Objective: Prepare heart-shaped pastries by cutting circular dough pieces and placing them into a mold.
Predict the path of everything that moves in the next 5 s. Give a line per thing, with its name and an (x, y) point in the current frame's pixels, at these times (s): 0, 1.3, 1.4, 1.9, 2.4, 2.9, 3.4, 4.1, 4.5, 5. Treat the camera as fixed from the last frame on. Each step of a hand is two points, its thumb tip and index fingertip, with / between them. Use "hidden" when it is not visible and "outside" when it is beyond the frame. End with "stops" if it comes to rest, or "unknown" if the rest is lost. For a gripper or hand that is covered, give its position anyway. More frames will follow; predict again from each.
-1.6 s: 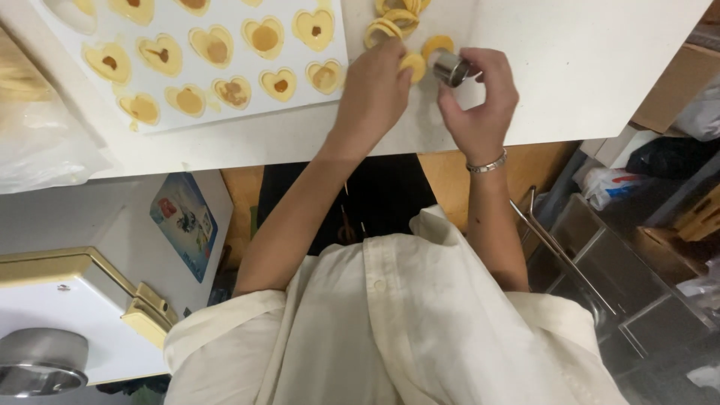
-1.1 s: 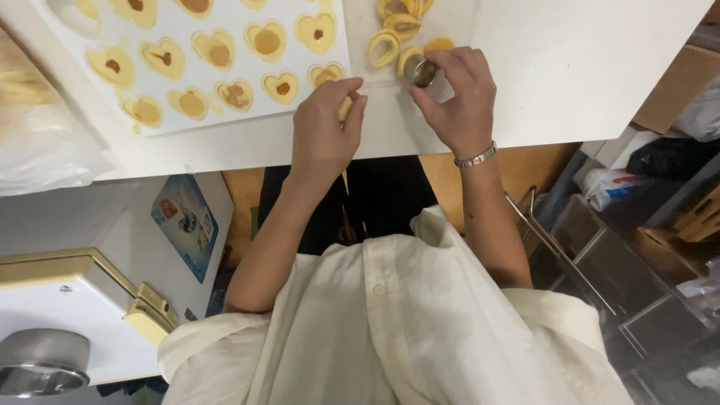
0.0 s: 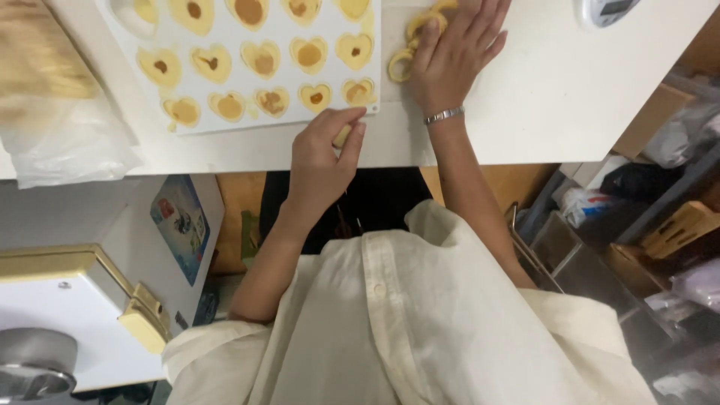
round metal cutter: hidden (464, 72) (459, 74) (470, 48) stops
yellow dough disc: (341, 135) (413, 98) (403, 91) (396, 117) (382, 133) (372, 138) (375, 135) (384, 142) (389, 149) (386, 155)
yellow dough disc: hidden (447, 70) (435, 68) (436, 101) (431, 120) (419, 123) (420, 133) (390, 154) (394, 149) (392, 155)
left hand: (362, 125)/(361, 111) (454, 95)/(443, 56) (439, 84)/(432, 55) (431, 114)/(439, 78) (427, 136)/(426, 114) (410, 135)/(413, 106) (376, 107)/(389, 104) (350, 122)/(402, 105) (356, 133)/(411, 111) (352, 144)/(411, 106)
right hand: (436, 22)/outside (465, 86)/(453, 79) (463, 84)/(448, 82) (461, 87)/(477, 77) (433, 136)/(444, 116) (430, 132)/(448, 113) (431, 134)/(434, 126) (398, 155)/(399, 145) (400, 149)/(404, 138) (394, 157)/(398, 139)

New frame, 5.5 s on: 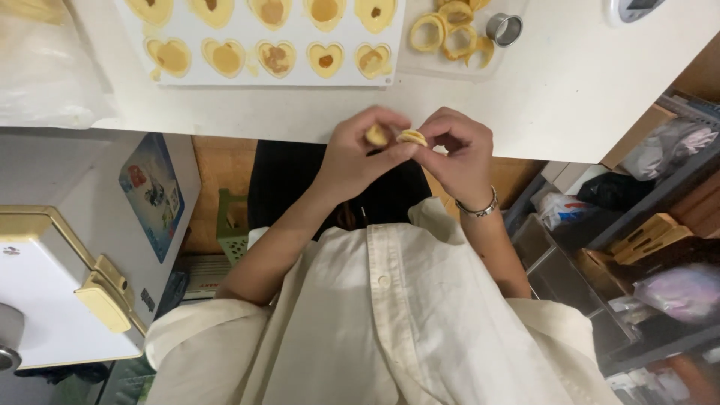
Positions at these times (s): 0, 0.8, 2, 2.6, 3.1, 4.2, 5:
yellow dough disc: (412, 134) hidden hidden (301, 128) (349, 140) (199, 121) outside
yellow dough disc: (412, 138) (366, 98) (326, 59) (322, 48) stops
yellow dough disc: (377, 136) (312, 138) (274, 125) (332, 132) (365, 142) (255, 127) (162, 114)
left hand: (410, 147)/(406, 130) (342, 134)/(343, 121) (266, 133)/(281, 102) (327, 149)/(334, 122) (361, 158)/(359, 140) (266, 131)/(265, 114) (169, 120)/(162, 106)
right hand: (410, 147)/(418, 136) (369, 102)/(369, 94) (326, 62)/(332, 54) (347, 146)/(349, 122) (374, 159)/(379, 136) (278, 128)/(272, 111) outside

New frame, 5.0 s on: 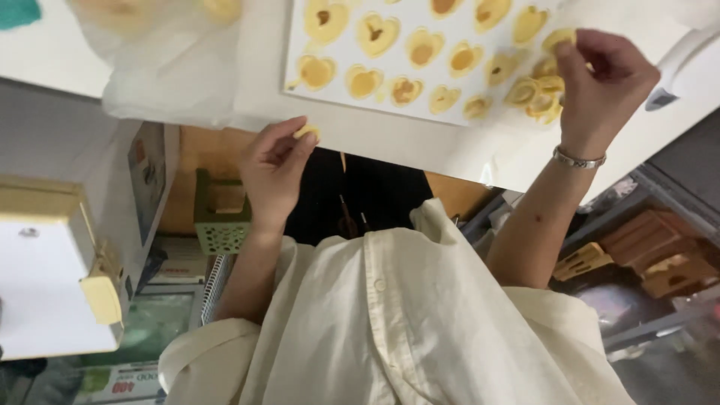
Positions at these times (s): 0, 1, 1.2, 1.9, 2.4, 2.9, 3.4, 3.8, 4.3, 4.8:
yellow dough disc: (559, 40) (506, 69) (507, 69) (500, 58) stops
yellow dough disc: (307, 133) (335, 132) (341, 122) (377, 27) (372, 19) stops
yellow dough disc: hidden hidden hidden hidden hidden hidden hidden hidden (190, 6) (253, 178)
left hand: (311, 138)/(304, 124) (336, 136)/(331, 126) (339, 132)/(334, 119) (374, 35)/(370, 29) (363, 28)/(369, 26) (165, 92)/(171, 90) outside outside (211, 4)/outside (235, 175)/(246, 163)
right hand: (567, 38)/(571, 33) (503, 70)/(510, 70) (501, 74)/(511, 72) (527, 79)/(536, 90) (541, 88)/(544, 102) (549, 101)/(540, 98) (512, 122)/(504, 112) (507, 121)/(499, 114) (518, 132)/(512, 125) (562, 124)/(583, 118)

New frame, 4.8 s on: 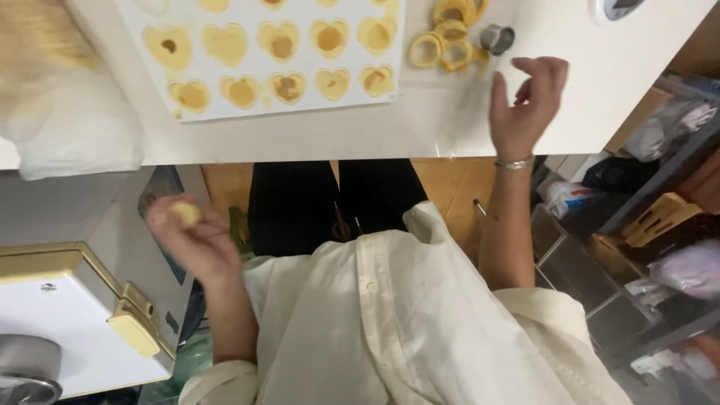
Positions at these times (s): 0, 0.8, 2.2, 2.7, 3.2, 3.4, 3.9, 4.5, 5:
round metal cutter: (497, 39) (497, 39) (422, 71) (415, 69) (409, 66) (405, 72) (443, 77) (454, 69) (443, 53)
yellow dough disc: (184, 213) (354, 153) (408, 65) (408, 65) (408, 65) (408, 65) (432, 68) (436, 69) (393, 103)
yellow dough ring: (456, 53) (434, 67) hidden hidden hidden hidden hidden hidden hidden
yellow dough ring: hidden hidden hidden hidden (395, 65) (395, 65) hidden hidden (430, 44)
left hand: (157, 214)/(170, 201) (362, 164)/(356, 150) (372, 127)/(364, 107) (351, 143)/(342, 125) (357, 152)/(351, 134) (363, 144)/(362, 127) (433, 81)/(422, 63) (442, 87)/(437, 47) (404, 124)/(393, 84)
right hand: (498, 74)/(514, 61) (437, 63)/(447, 56) (409, 88)/(422, 55) (410, 15)/outside (430, 32)/outside (404, 74)/(410, 50) (434, 88)/(445, 80) (463, 78)/(446, 59) (438, 69)/(451, 70)

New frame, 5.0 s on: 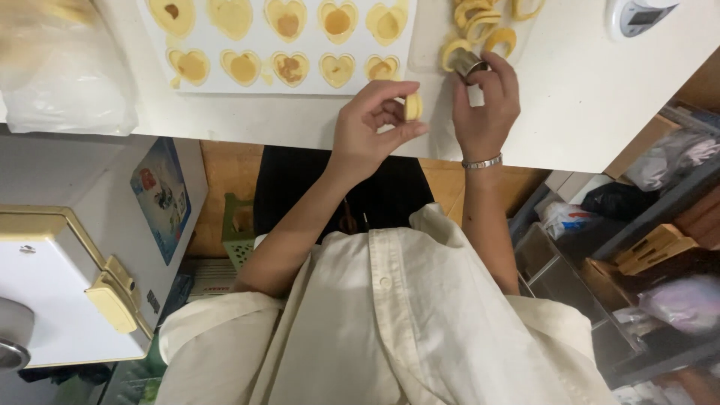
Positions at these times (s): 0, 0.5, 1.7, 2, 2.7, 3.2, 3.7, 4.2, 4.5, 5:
round metal cutter: (467, 63) (495, 69) stops
yellow dough disc: (413, 107) (384, 107) (300, 140) (295, 134) (279, 114) (272, 20) outside outside outside outside
yellow dough disc: hidden hidden (313, 142) (290, 132) (280, 128) (238, 104) (229, 113) (226, 116) (225, 115) (249, 94)
yellow dough disc: hidden hidden (261, 144) (236, 135) (227, 131) (154, 106) (142, 117) (141, 120) (137, 118) (158, 110)
yellow dough ring: (454, 53) (479, 57) stops
left hand: (422, 128)/(416, 88) (382, 128)/(373, 94) (267, 156)/(259, 128) (244, 143)/(241, 117) (214, 130)/(226, 119) (133, 109)/(148, 96) (122, 118)/(134, 108) (120, 121)/(131, 111) (115, 120)/(127, 111) (140, 111)/(151, 100)
right hand: (459, 78)/(472, 81) (475, 84)/(503, 66) (295, 139)/(289, 131) (284, 134)/(280, 125) (256, 116)/(251, 106) (250, 26)/(247, 15) outside outside outside (166, 86)/(158, 56)

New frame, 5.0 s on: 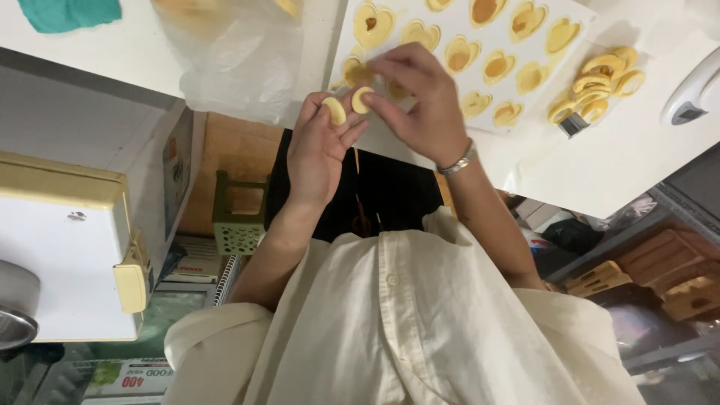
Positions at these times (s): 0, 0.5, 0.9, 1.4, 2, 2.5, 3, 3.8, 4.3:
yellow dough disc: (362, 100) (382, 29) (378, 25) (374, 24) (367, 29) stops
yellow dough disc: (334, 110) (313, 107) (311, 115) (318, 117) (339, 143) (482, 146) (525, 146) (593, 114) (593, 114)
left hand: (322, 109)/(335, 100) (301, 104)/(316, 89) (297, 111)/(312, 98) (309, 119)/(317, 111) (332, 148)/(331, 140) (394, 163)/(391, 152) (433, 174)/(431, 172) (365, 182)/(353, 180) (310, 151)/(301, 140)
right hand: (368, 95)/(374, 67) (387, 33)/(397, 29) (391, 21)/(397, 13) (374, 29)/(375, 19) (354, 154)/(349, 140) (487, 153)/(509, 129) (537, 154)/(547, 144) (633, 133)/(625, 135) (616, 123)/(622, 117)

